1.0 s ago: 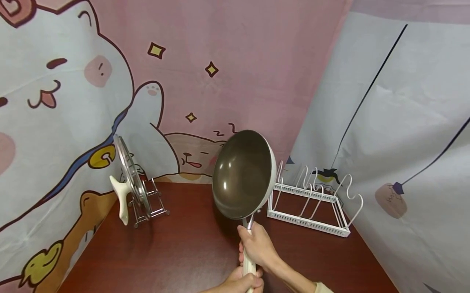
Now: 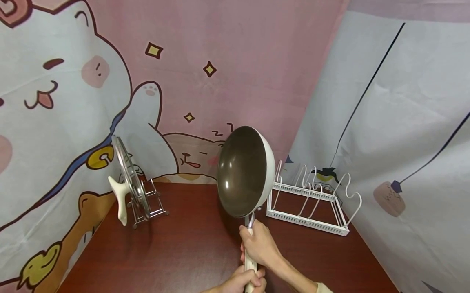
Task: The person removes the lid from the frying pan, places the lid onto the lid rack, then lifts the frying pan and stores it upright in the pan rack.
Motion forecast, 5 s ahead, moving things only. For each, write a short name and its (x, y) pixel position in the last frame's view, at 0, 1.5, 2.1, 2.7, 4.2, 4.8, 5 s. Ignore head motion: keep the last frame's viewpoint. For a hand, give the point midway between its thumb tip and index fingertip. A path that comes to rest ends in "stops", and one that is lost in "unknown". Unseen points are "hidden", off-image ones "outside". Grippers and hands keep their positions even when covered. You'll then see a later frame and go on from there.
white frying pan: (246, 173) (255, 169) (261, 167) (270, 161) (298, 153) (301, 153) (303, 153)
left hand: (264, 283) (264, 283) (267, 284) (273, 281) (294, 277) (298, 276) (300, 276)
right hand: (246, 232) (251, 232) (255, 234) (263, 230) (286, 224) (290, 223) (291, 222)

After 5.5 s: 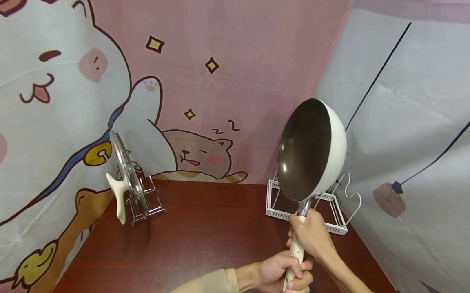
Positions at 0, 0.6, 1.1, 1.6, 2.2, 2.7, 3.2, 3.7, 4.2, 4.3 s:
white frying pan: (311, 153) (315, 153) (319, 154) (319, 157) (318, 159) (315, 161) (313, 162) stops

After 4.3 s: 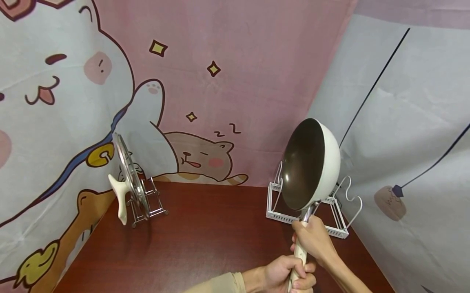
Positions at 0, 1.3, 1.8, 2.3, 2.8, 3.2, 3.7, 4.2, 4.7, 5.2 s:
white frying pan: (311, 166) (305, 170) (303, 173) (302, 176) (301, 178) (300, 179) (298, 182) stops
left hand: (309, 276) (301, 274) (299, 275) (297, 274) (296, 275) (295, 276) (294, 276) (294, 274) (293, 272) (293, 269)
right hand: (300, 229) (294, 231) (292, 231) (291, 232) (289, 234) (289, 235) (288, 237) (288, 235) (287, 233) (287, 231)

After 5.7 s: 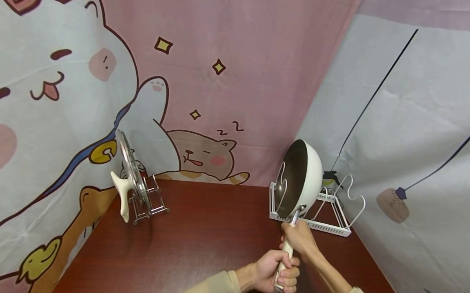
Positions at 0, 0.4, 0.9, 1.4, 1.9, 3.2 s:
left hand: (296, 268) (296, 265) (295, 264) (296, 264) (296, 264) (306, 261)

